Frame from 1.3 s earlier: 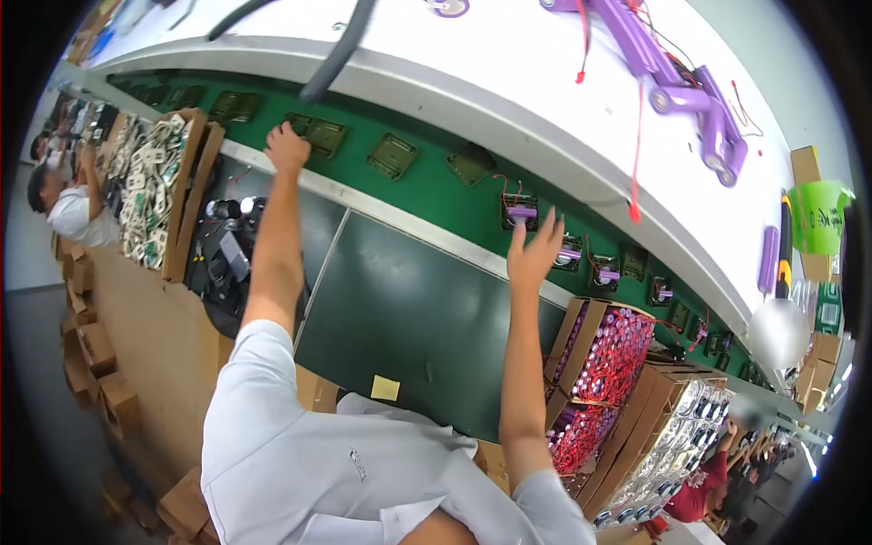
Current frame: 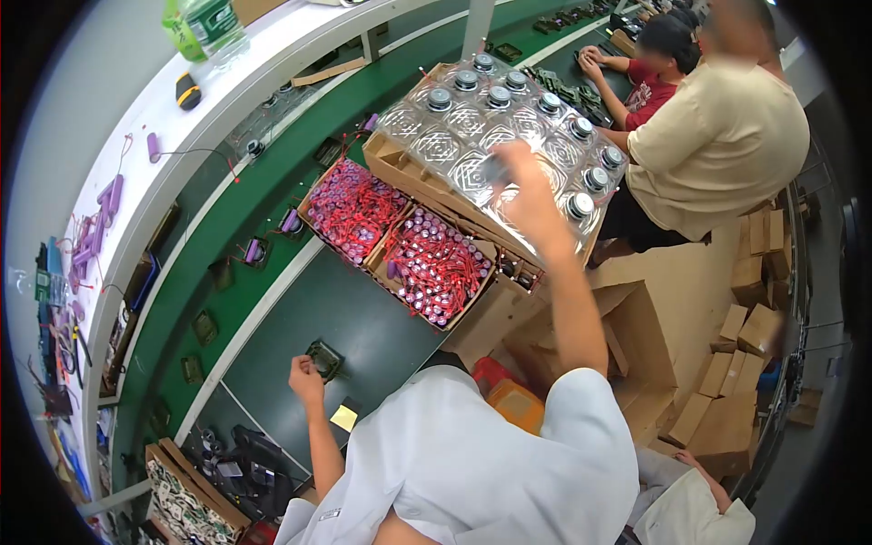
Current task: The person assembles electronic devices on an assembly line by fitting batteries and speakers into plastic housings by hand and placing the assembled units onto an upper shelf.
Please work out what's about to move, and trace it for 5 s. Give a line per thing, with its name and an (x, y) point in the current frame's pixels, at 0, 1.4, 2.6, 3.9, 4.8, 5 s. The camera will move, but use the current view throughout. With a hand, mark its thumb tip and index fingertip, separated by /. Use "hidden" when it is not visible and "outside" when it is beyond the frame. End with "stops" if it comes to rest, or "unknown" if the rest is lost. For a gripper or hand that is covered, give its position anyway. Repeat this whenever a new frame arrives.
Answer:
dark translucent plastic housing: (324, 360) (331, 317) (330, 324) (326, 357) (350, 341) (354, 342)
small round speaker: (496, 170) (354, 331) (320, 329) (328, 358) (353, 345) hidden
purple battery with wires: hidden hidden hidden (363, 312) (352, 341) (357, 340)
left hand: (314, 366)/(309, 358) (338, 341)/(308, 332) (346, 340)/(310, 319) (374, 340)/(360, 309) (340, 349)/(341, 350) (346, 348)/(344, 354)
right hand: (495, 188)/(493, 154) (371, 333)/(366, 313) (348, 339)/(337, 326) (372, 315)/(377, 317) (355, 327)/(362, 323) (357, 326)/(367, 320)

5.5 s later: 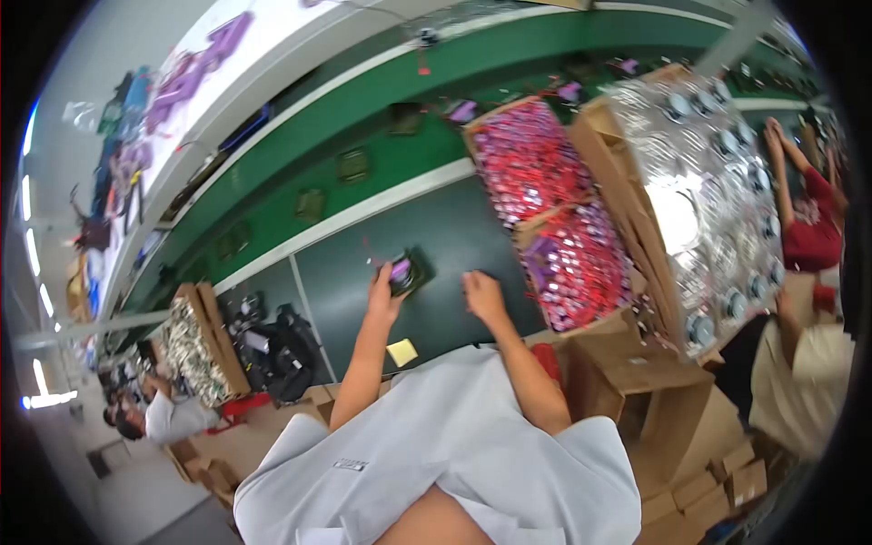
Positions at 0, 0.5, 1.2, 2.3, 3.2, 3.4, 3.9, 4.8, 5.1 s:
dark translucent plastic housing: (406, 272) (410, 147) (436, 137) (436, 137) (436, 137) (436, 137) (436, 137) hidden hidden
dark translucent plastic housing: hidden (231, 232) (252, 233) (483, 287) (459, 303) (455, 302) (459, 301) (474, 294) (476, 293)
small round speaker: hidden hidden hidden (728, 131) (465, 301) (467, 296) (464, 297) (472, 294) (472, 294)
purple battery with wires: (401, 270) (416, 144) (435, 134) (435, 134) (435, 134) (435, 134) (435, 134) hidden hidden
left hand: (386, 264)/(391, 262) (409, 140)/(398, 145) (261, 232)/(250, 226) (469, 308)/(460, 271) (461, 324)/(445, 289) (460, 323)/(441, 288) (462, 321)/(448, 290) (469, 297)/(457, 285) (471, 295)/(459, 282)
right hand: (464, 275)/(466, 290) (463, 274)/(464, 283) (465, 274)/(463, 281) (731, 140)/(739, 119) (469, 317)/(460, 302) (472, 322)/(464, 303) (478, 316)/(467, 305) (529, 267)/(528, 264) (529, 265)/(532, 257)

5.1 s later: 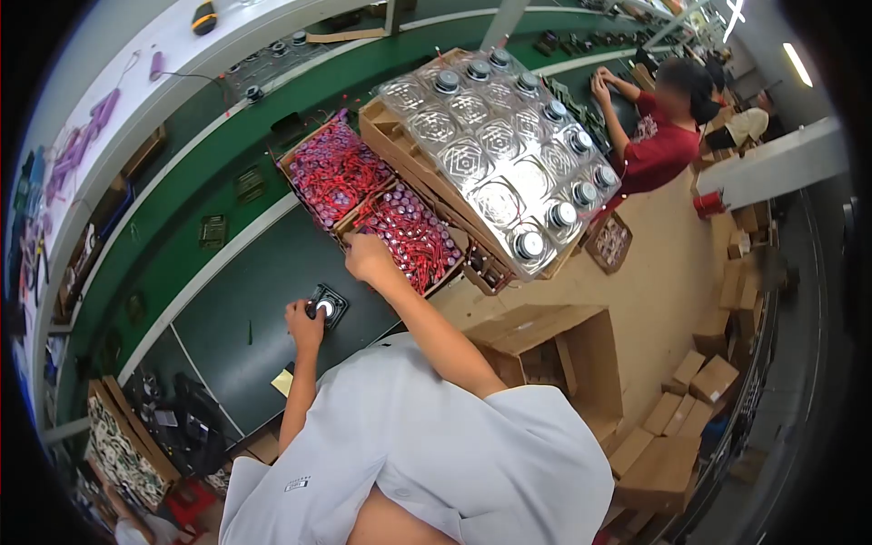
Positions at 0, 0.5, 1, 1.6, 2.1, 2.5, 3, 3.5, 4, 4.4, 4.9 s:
dark translucent plastic housing: (327, 305) (325, 304) (313, 305) (313, 305) (315, 314) (248, 303) (202, 229) stops
dark translucent plastic housing: hidden hidden hidden hidden (118, 333) (118, 333) (118, 333) (203, 304) (304, 297) (301, 306) (292, 313)
small round speaker: (324, 308) (324, 308) (324, 308) (324, 308) (319, 318) (247, 310) hidden hidden hidden hidden hidden
small round speaker: (447, 82) (447, 82) (447, 82) (447, 82) hidden hidden hidden hidden (442, 74) (297, 263) (295, 317)
purple battery with wires: hidden (350, 229) (358, 309) (327, 310) (321, 314) (251, 302) (199, 227) stops
left hand: (324, 309)/(310, 301) (317, 311)/(307, 300) (335, 306)/(343, 303) (316, 317)/(312, 315) (305, 317)/(300, 318) (229, 302)/(235, 303) (120, 295)/(116, 308) (195, 327)/(195, 316) (296, 310)/(295, 299) (309, 329)/(290, 296) (309, 331)/(283, 307)
right hand: (351, 254)/(353, 249) (364, 220)/(364, 210) (354, 247)/(357, 231) (325, 296)/(334, 296) (316, 301)/(326, 305) (264, 297)/(267, 313) (272, 291)/(276, 303) (253, 312)/(260, 316) (432, 82)/(444, 68) (308, 275)/(300, 251) (297, 323)/(289, 306)

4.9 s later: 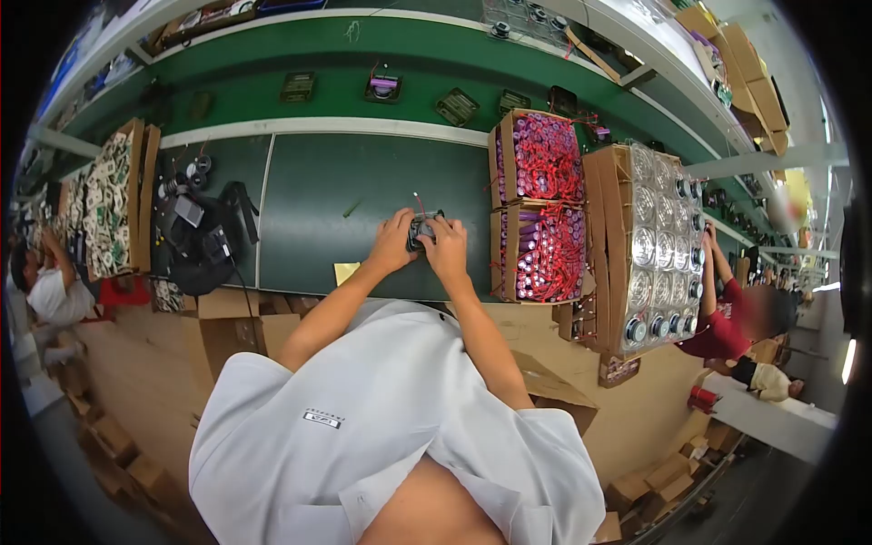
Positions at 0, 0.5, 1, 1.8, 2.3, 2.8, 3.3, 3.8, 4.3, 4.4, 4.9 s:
dark translucent plastic housing: (426, 229) (426, 230) (427, 231) (451, 225) (451, 225) (451, 225) (427, 222) (395, 124) (422, 104) stops
dark translucent plastic housing: hidden hidden hidden hidden hidden hidden hidden (181, 104) (181, 104) (184, 104) (372, 184)
purple battery with wires: hidden hidden hidden (565, 191) (486, 265) (430, 247) (423, 233) (402, 124) (423, 101) stops
left hand: (416, 252)/(413, 215) (419, 248)/(410, 216) (414, 250)/(411, 217) (465, 233)/(460, 212) (474, 268)/(479, 250) (424, 246)/(424, 243) (412, 233)/(399, 230) (391, 111)/(386, 119) (209, 93)/(193, 97) (195, 110)/(183, 112) (354, 194)/(360, 190)
right hand: (421, 239)/(428, 221) (421, 252)/(420, 229) (423, 262)/(423, 239) (600, 220)/(599, 212) (512, 231)/(498, 234) (450, 239)/(448, 240) (435, 222)/(446, 226) (429, 206)/(423, 221) (434, 213)/(430, 224) (434, 210)/(431, 223) (404, 217)/(401, 223)

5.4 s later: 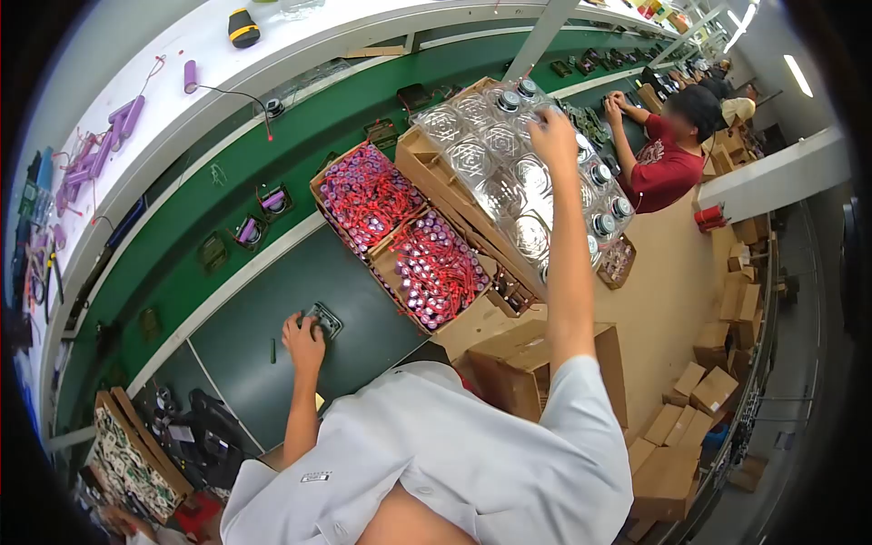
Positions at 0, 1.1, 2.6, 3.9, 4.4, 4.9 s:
dark translucent plastic housing: (323, 322) (321, 334) (321, 331) (325, 327) (309, 333) (232, 248)
small round speaker: (541, 120) (323, 335) (322, 334) (326, 332) (310, 341) hidden
purple battery with wires: hidden hidden (447, 169) (329, 328) (314, 331) (234, 247)
left hand: (318, 333)/(312, 319) (335, 349)/(301, 329) (333, 350)/(318, 331) (316, 340)/(317, 344) (295, 341)/(299, 349) (219, 257)/(213, 269)
right hand: (528, 120)/(537, 113) (330, 347)/(321, 340) (411, 204)/(419, 189) (325, 316)/(335, 309) (308, 319)/(315, 325) (274, 312)/(277, 312)

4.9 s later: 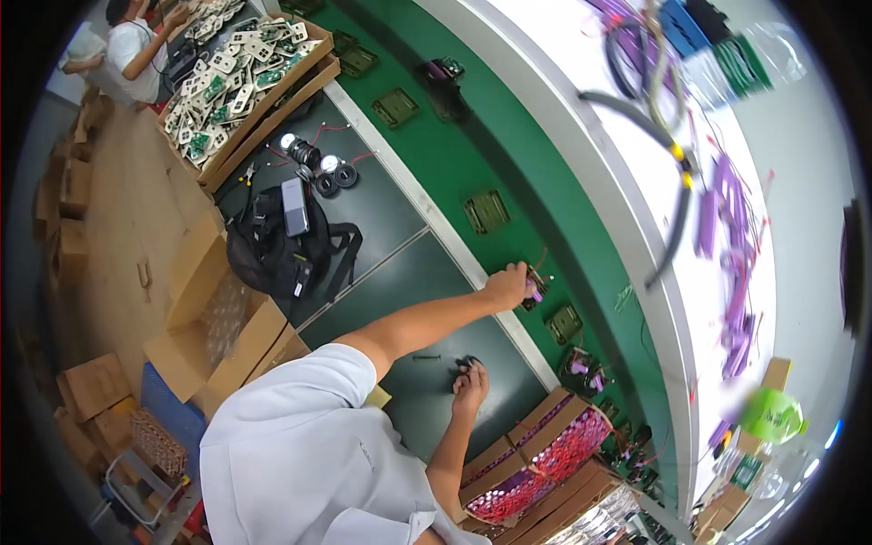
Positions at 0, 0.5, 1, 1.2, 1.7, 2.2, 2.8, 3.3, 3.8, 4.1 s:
dark translucent plastic housing: (533, 286) (545, 309) stops
dark translucent plastic housing: (356, 61) (345, 42) (386, 173) (412, 253) (475, 435) (472, 444) (467, 441) (468, 432) stops
small round speaker: hidden hidden hidden hidden hidden outside (487, 450) (460, 425) stops
purple battery with wires: (534, 290) (551, 311) stops
left hand: (532, 290)/(516, 272) (369, 49)/(363, 42) (365, 54)/(358, 48) (401, 84)/(404, 74) (459, 427)/(463, 431) (458, 436)/(474, 434) (445, 438)/(480, 425) (442, 433)/(467, 412) stops
right hand: (475, 367)/(473, 363) (466, 395)/(476, 387) (455, 397)/(463, 390) (461, 403)/(468, 395) (528, 498)/(534, 491) outside (487, 458)/(496, 449) (453, 435)/(468, 426) (440, 441)/(459, 431) (487, 469)/(488, 467)

